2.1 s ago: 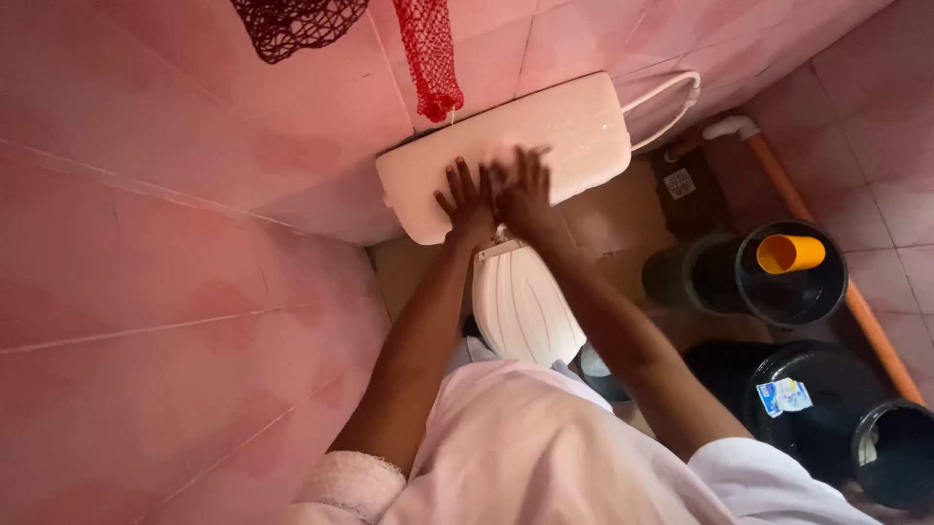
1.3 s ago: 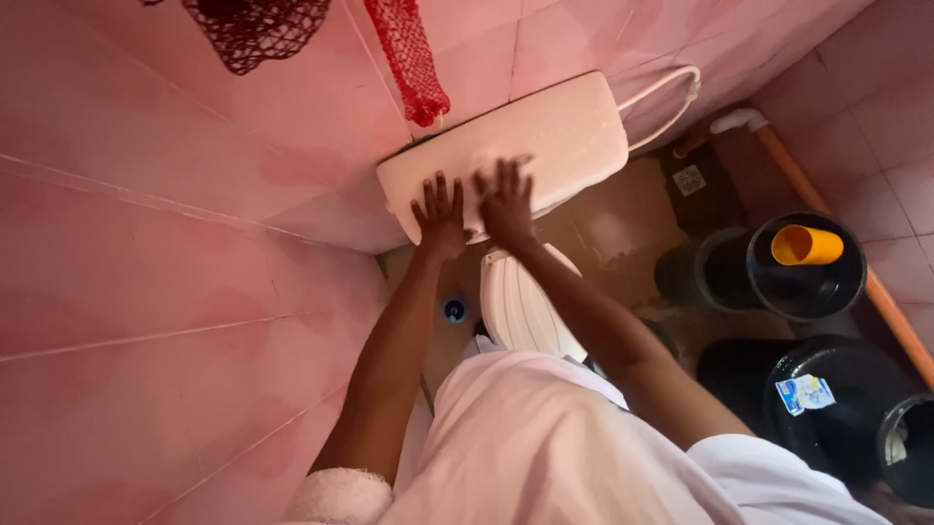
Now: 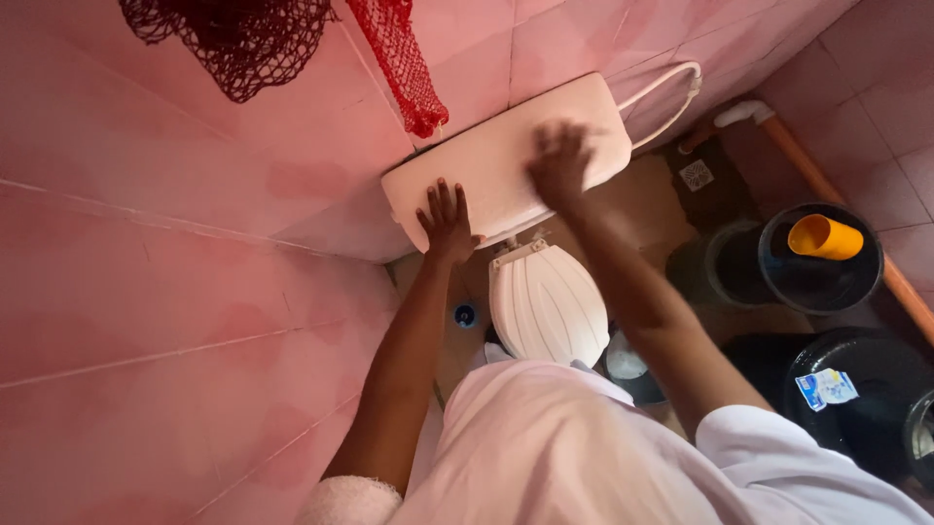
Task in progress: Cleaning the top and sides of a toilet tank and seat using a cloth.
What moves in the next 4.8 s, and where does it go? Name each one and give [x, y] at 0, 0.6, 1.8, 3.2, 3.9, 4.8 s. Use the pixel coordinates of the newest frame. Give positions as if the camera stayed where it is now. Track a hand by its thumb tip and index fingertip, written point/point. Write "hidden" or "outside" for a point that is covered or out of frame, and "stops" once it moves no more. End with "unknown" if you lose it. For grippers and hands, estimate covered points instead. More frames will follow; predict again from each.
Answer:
small white cloth: [555, 136] [588, 128] [501, 180] [471, 176] [527, 142] [522, 161]
right hand: [531, 164]/[543, 128] [556, 149]/[578, 115] [501, 212]/[493, 194] [469, 207]/[458, 184] [514, 169]/[514, 141] [521, 187]/[507, 162]

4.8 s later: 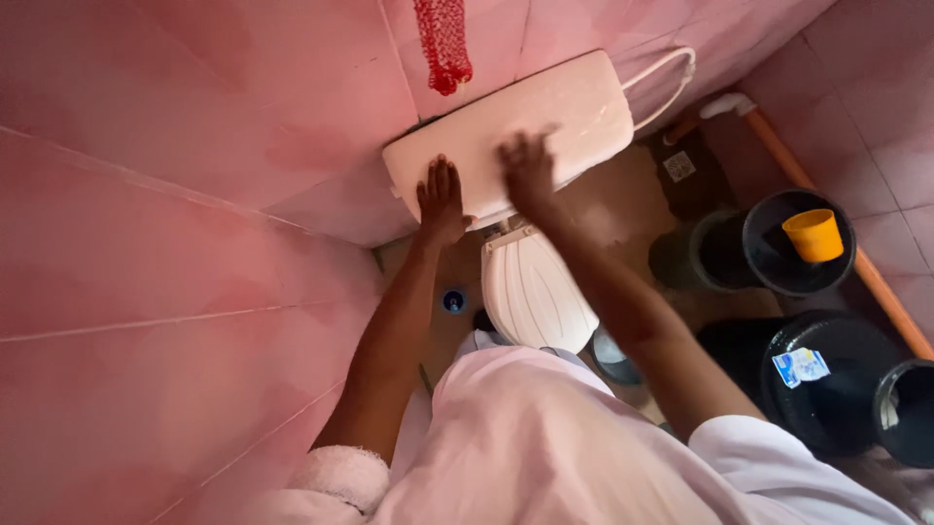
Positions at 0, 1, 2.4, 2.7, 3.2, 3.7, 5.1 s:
small white cloth: [517, 143] [483, 168] [537, 107] [471, 118] [432, 127] [527, 90] [589, 89]
right hand: [515, 170]/[502, 144] [480, 213]/[471, 182] [530, 129]/[528, 104] [472, 161]/[458, 141] [437, 170]/[425, 145] [512, 127]/[513, 92] [557, 126]/[558, 96]

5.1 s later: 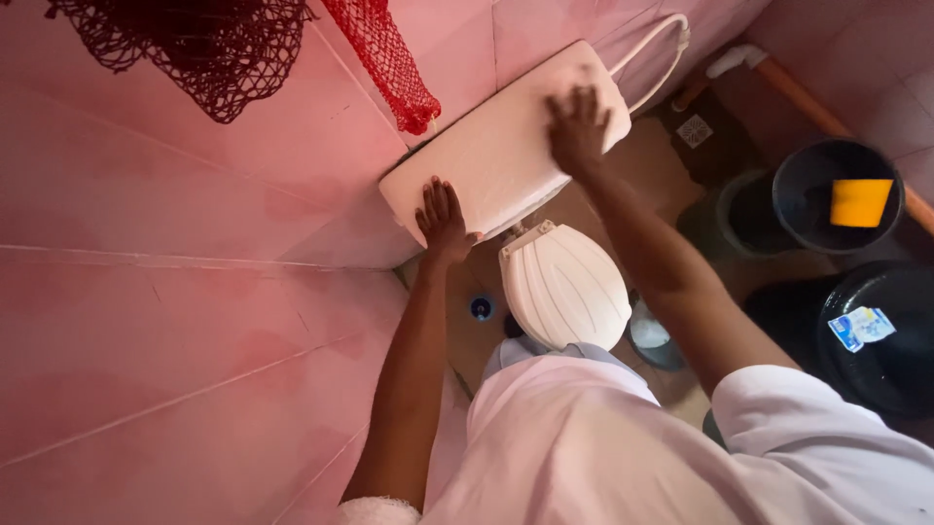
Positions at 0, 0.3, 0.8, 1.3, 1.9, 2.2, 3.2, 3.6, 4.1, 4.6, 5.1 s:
small white cloth: [578, 83] [555, 137] [613, 126] [534, 168] [560, 190] [599, 167] [628, 157] [652, 143] [632, 165] [615, 169] [627, 167]
left hand: [481, 234]/[443, 182] [480, 236]/[443, 185] [481, 236]/[442, 185] [480, 238]/[444, 188] [480, 243]/[444, 193] [479, 245]/[446, 195] [599, 176]/[578, 121] [611, 169]/[589, 118] [618, 168]/[616, 110] [608, 170]/[609, 112] [610, 170]/[611, 113]
right hand: [551, 126]/[548, 96] [536, 165]/[533, 140] [579, 142]/[587, 118] [517, 200]/[517, 179] [528, 199]/[555, 180] [570, 174]/[599, 155] [600, 176]/[619, 149] [625, 158]/[644, 136] [629, 166]/[643, 148] [610, 179]/[618, 163] [633, 164]/[644, 151]

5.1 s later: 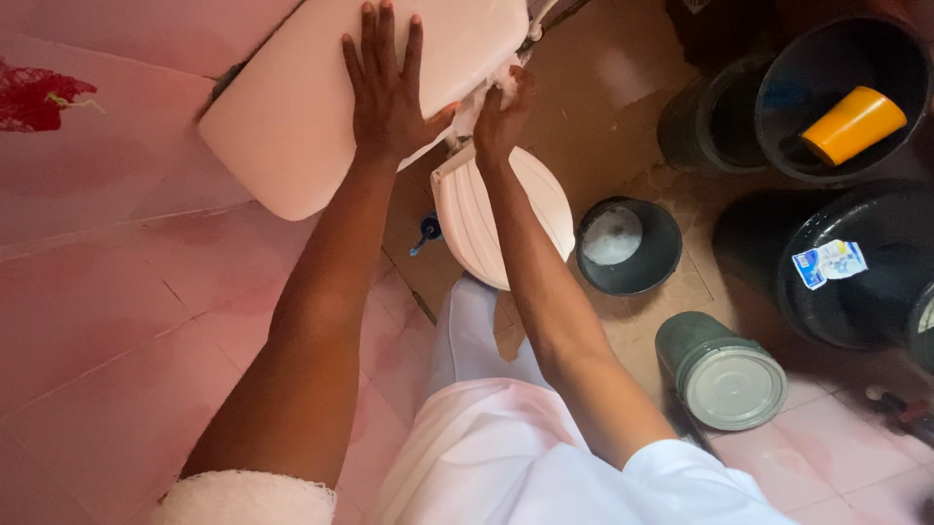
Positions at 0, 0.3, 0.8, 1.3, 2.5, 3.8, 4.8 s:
small white cloth: [486, 95] [469, 115] [492, 97] [470, 116] [474, 121] [490, 111] [480, 112]
right hand: [496, 89]/[511, 67] [478, 105]/[482, 85] [486, 101]/[493, 89] [481, 101]/[482, 88] [484, 96]/[487, 91] [501, 95]/[512, 84] [481, 98]/[486, 94]

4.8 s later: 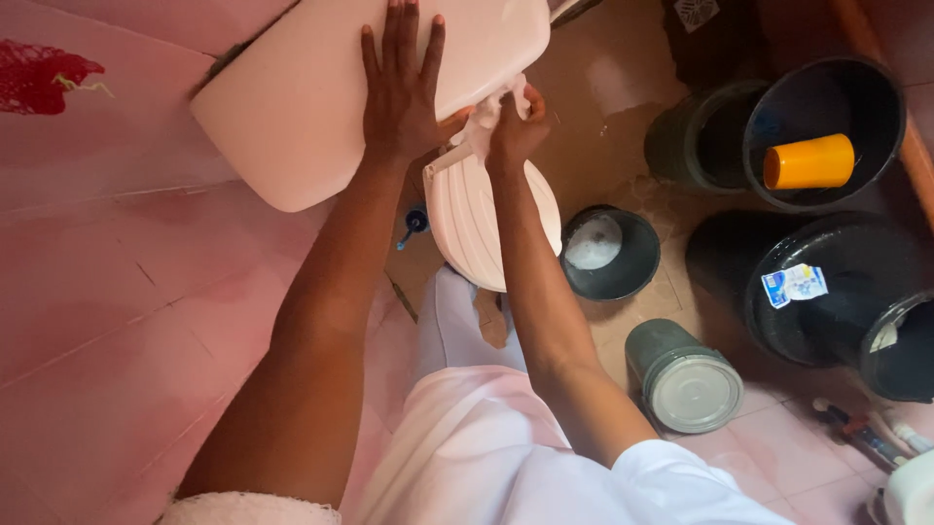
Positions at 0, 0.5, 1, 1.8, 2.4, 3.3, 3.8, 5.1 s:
small white cloth: [493, 108] [508, 92] [501, 105] [491, 112] [491, 115] stops
right hand: [496, 94]/[501, 90] [523, 76]/[531, 73] [513, 87]/[522, 79] [516, 90]/[530, 85] [501, 92]/[517, 79] [514, 90]/[515, 81] stops

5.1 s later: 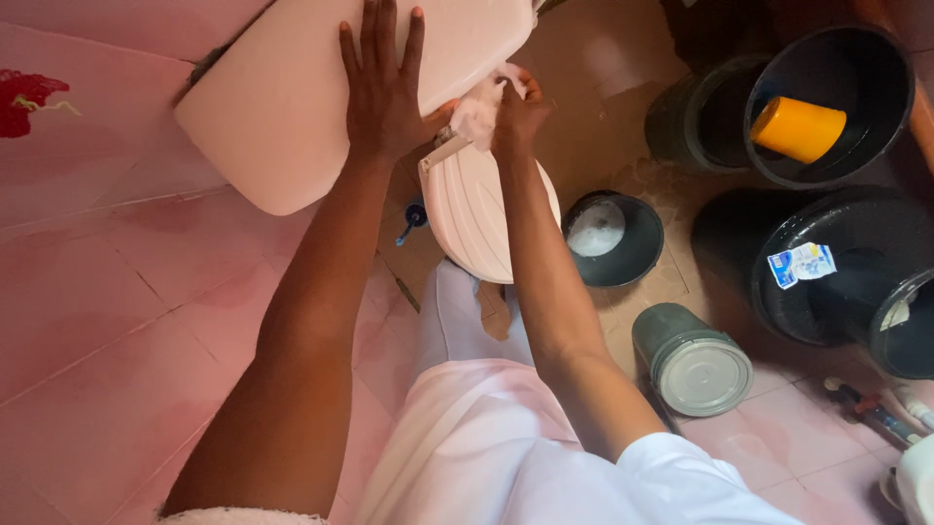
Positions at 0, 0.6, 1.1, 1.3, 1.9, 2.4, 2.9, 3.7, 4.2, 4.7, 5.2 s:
right hand: [502, 74]/[506, 69] [503, 80]/[505, 72] [504, 81]/[498, 73] [504, 78]/[515, 67] [496, 76]/[501, 79] [501, 79]/[500, 74] [501, 76]/[503, 67] [499, 81]/[502, 73] [501, 86]/[494, 80] [502, 82]/[495, 81] [490, 77]/[486, 80]

